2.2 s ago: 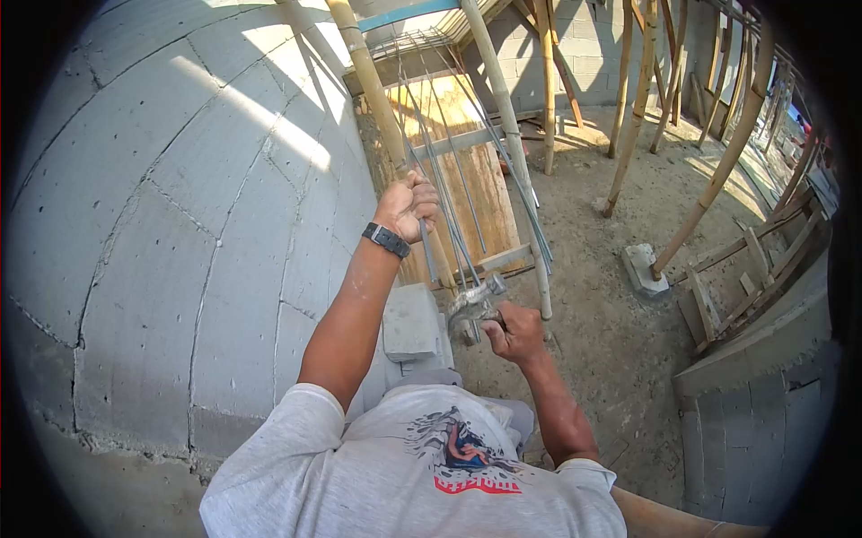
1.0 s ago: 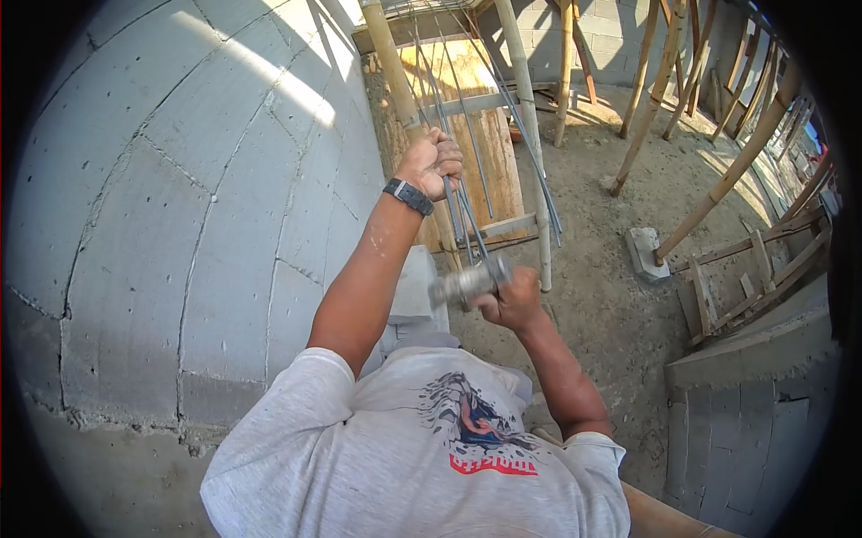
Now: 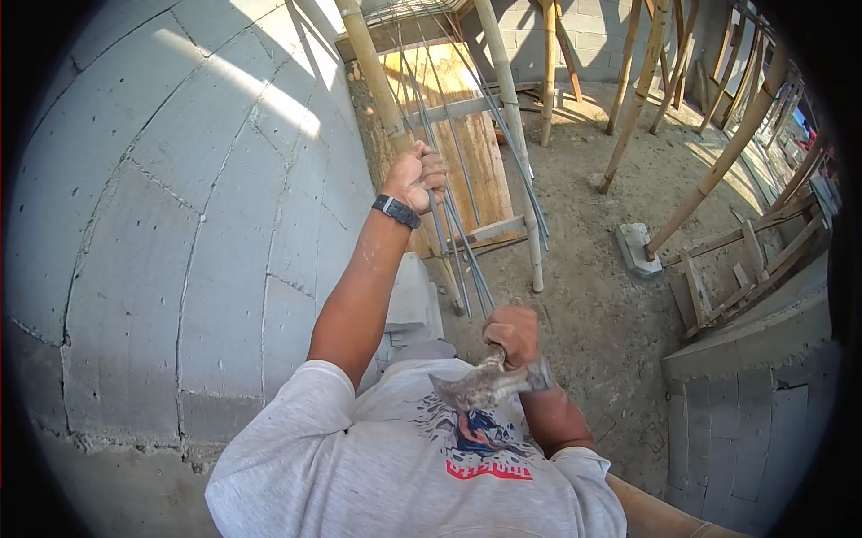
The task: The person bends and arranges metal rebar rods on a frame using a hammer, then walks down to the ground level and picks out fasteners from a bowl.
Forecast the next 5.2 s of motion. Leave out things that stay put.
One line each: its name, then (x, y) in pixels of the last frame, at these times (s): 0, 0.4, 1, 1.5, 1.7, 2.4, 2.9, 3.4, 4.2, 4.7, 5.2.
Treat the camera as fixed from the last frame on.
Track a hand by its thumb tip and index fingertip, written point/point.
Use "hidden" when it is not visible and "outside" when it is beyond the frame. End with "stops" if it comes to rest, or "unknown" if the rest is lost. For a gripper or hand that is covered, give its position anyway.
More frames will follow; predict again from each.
claw hammer: (492, 377) (477, 396) (465, 238) (475, 255) (499, 386) (490, 355) (498, 374) (480, 243) (481, 236) (492, 321) (475, 362)
left hand: (422, 140)/(423, 152) (421, 139)/(423, 152) (420, 133)/(423, 145) (419, 136)/(422, 149) (415, 138)/(422, 151) (431, 132)/(427, 145) (429, 123)/(430, 137) (434, 130)/(438, 146) (426, 128)/(426, 142) (419, 137)/(424, 150) (414, 124)/(416, 137)
right hand: (472, 353)/(492, 337) (459, 369)/(477, 339) (463, 279)/(487, 278) (477, 271)/(500, 270) (477, 358)/(495, 332) (476, 341)/(497, 321) (473, 328)/(492, 301) (478, 259)/(505, 258) (480, 258)/(509, 258) (479, 321)/(503, 299) (464, 298)/(481, 282)

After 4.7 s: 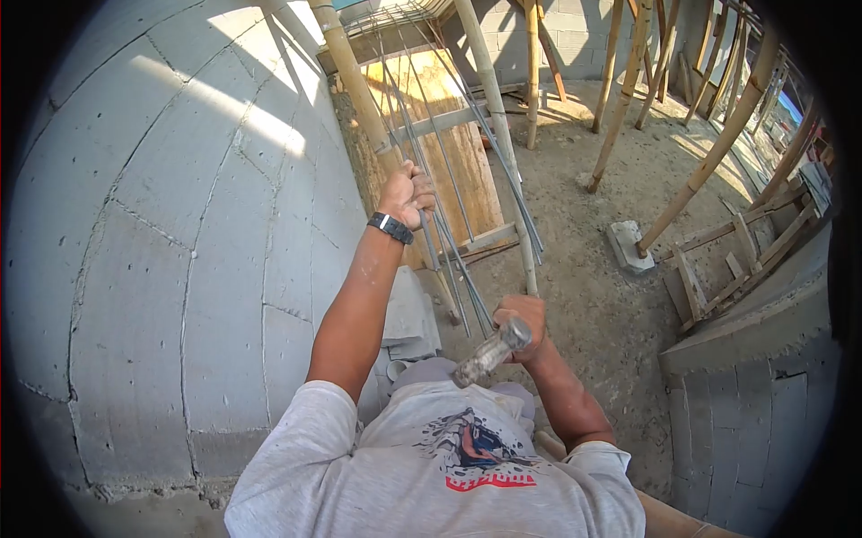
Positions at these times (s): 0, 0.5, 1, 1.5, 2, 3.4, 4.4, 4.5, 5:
claw hammer: (493, 350) (478, 388) (435, 317) (452, 246) (488, 271) (522, 307) (476, 276) (484, 275) (517, 279)
bunch of steel rebar rods: (427, 196) (420, 185) (416, 181) (414, 165) (416, 164) (418, 195) (427, 164) (428, 164) (427, 175)
steel rebar rod: (423, 213) (422, 207) (416, 202) (414, 183) (413, 183) (413, 183) (413, 183) (413, 183) (412, 172)
left hand: (408, 158)/(414, 173) (403, 146)/(406, 160) (401, 150)/(406, 163) (402, 133)/(406, 144) (437, 142)/(449, 153) (432, 221)/(437, 236) (448, 216)/(450, 230) (447, 221)/(449, 233) (453, 231)/(455, 242)
right hand: (480, 351)/(503, 327) (464, 327)/(480, 310) (434, 331)/(468, 308) (448, 275)/(483, 263) (483, 285)/(500, 296) (507, 318)/(513, 338) (469, 297)/(481, 300) (477, 297)/(487, 301) (513, 295)/(527, 301)

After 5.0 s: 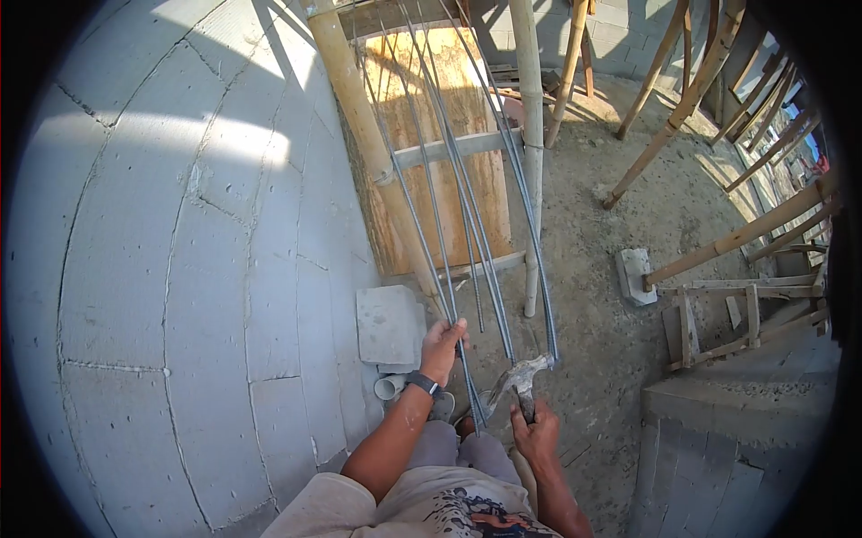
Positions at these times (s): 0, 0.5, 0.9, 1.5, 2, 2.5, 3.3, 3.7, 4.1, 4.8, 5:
claw hammer: (524, 390) (585, 400) (536, 415) (531, 429) (593, 407) (585, 389) (569, 403) (529, 398) (528, 398) (524, 373) (536, 380)
bunch of steel rebar rods: (438, 235) (509, 210) (481, 236) (471, 234) (530, 230) (528, 228) (512, 235) (473, 225) (463, 216) (459, 209) (461, 206)
steel rebar rod: (420, 239) (424, 219) stops
left hand: (462, 322)/(463, 329) (476, 332)/(442, 305) (467, 324)/(447, 302) (502, 281)/(470, 253) (542, 294)/(536, 284) (520, 279)/(494, 263) (494, 268)/(492, 268) (466, 202)/(497, 209) (463, 220)/(481, 226) (461, 209)/(475, 214) (466, 215)/(482, 222)
right hand: (516, 409)/(528, 416) (573, 396)/(573, 403) (532, 407)/(528, 417) (519, 426)/(516, 431) (588, 406)/(586, 419) (582, 381)/(579, 396) (564, 396)/(557, 405) (508, 410)/(515, 413) (508, 411)/(510, 414) (506, 387)/(508, 392) (519, 393)/(518, 395)

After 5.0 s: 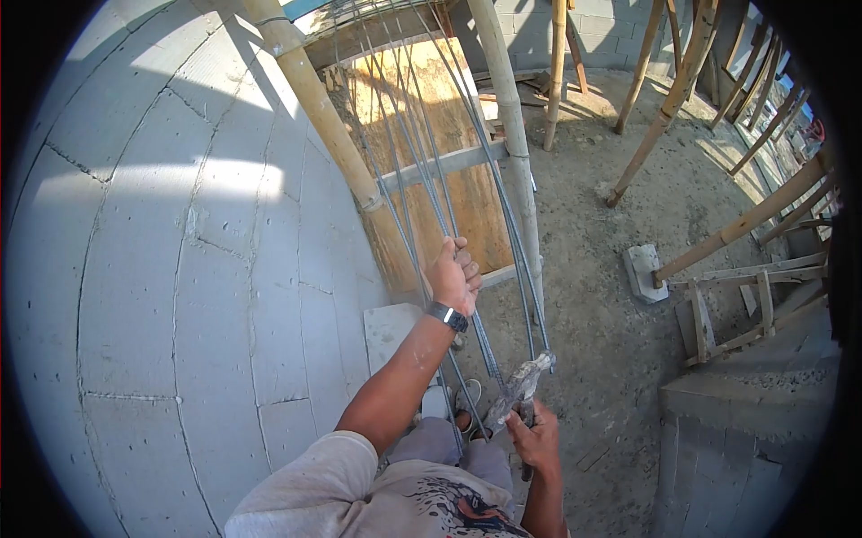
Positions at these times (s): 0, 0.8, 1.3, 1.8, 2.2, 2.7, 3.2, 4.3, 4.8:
claw hammer: (525, 398) (484, 388) (478, 390) (476, 388) (478, 387) (485, 389) (501, 383) (485, 383) (482, 385)
bunch of steel rebar rods: (442, 229) (418, 222) (412, 224) (413, 225) (412, 224) (423, 239) (437, 238) (426, 239) (425, 247)
left hand: (447, 237)/(463, 243) (422, 229)/(437, 234) (415, 230)/(430, 236) (419, 234)/(433, 240) (418, 233)/(436, 240) (434, 281)/(451, 289) (448, 274)/(464, 284) (437, 289)/(459, 300) (436, 304)/(459, 318)
right hand: (507, 412)/(508, 413) (465, 398)/(472, 407) (458, 402)/(464, 410) (459, 401)/(462, 404) (461, 399)/(465, 402) (468, 399)/(473, 407) (482, 394)/(487, 402) (468, 395)/(475, 402) (464, 397)/(472, 404)

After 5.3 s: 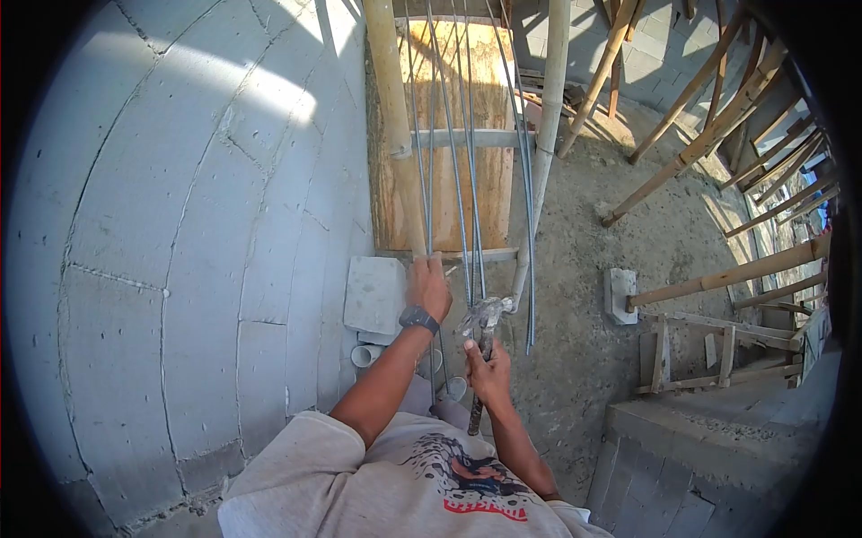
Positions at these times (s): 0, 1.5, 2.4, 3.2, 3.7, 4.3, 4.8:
claw hammer: (485, 336) (456, 335) (403, 409) (431, 365) (445, 395) (429, 371) (442, 381)
bunch of steel rebar rods: (428, 222) (431, 221) (539, 203) (554, 205) stops
steel rebar rod: (422, 202) (422, 202) (408, 194) (410, 200) (420, 225) (414, 231) (406, 256)
left hand: (449, 283)/(435, 259) (440, 233)/(455, 226) (544, 231)/(540, 219) (409, 244)/(417, 253) (420, 238)/(428, 246) (413, 249)/(423, 261) (405, 283)/(407, 300)
right hand: (469, 343)/(472, 353) (429, 347)/(434, 354) (390, 350)/(393, 349) (419, 365)/(418, 375) (437, 385)/(431, 390) (413, 372)/(414, 378) (429, 393)/(436, 395)

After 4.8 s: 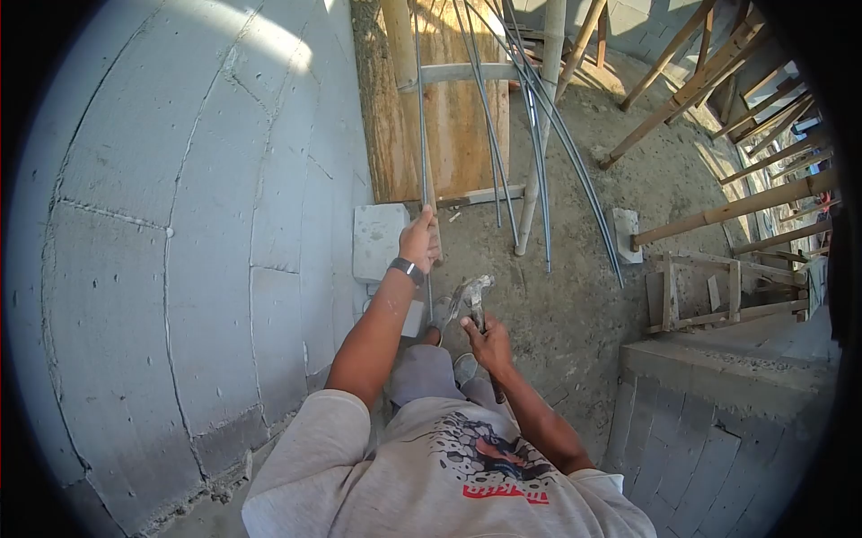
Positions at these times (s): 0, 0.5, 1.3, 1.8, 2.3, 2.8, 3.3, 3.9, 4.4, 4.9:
claw hammer: (475, 307) (497, 349) (473, 374) (484, 362) (487, 349) (504, 367) (503, 353) (498, 334) (489, 371) (497, 393)
steel rebar rod: (426, 182) (426, 195) (423, 181) (419, 166) (431, 156) (453, 145) (442, 151) (435, 153) (430, 154) (428, 152)
left hand: (429, 205)/(432, 224) (422, 200)/(432, 222) (420, 196)/(428, 219) (419, 190)/(427, 214) (429, 181)/(438, 203) (455, 163)/(465, 183) (446, 174)/(453, 192) unknown
right hand: (464, 321)/(470, 325) (490, 355)/(508, 345) (474, 388)/(478, 369) (479, 388)/(483, 368) (484, 371)/(497, 346) (497, 387)/(514, 364) (500, 370)/(517, 345) (495, 357)/(517, 333) (490, 393)/(509, 365) (489, 419)/(501, 390)

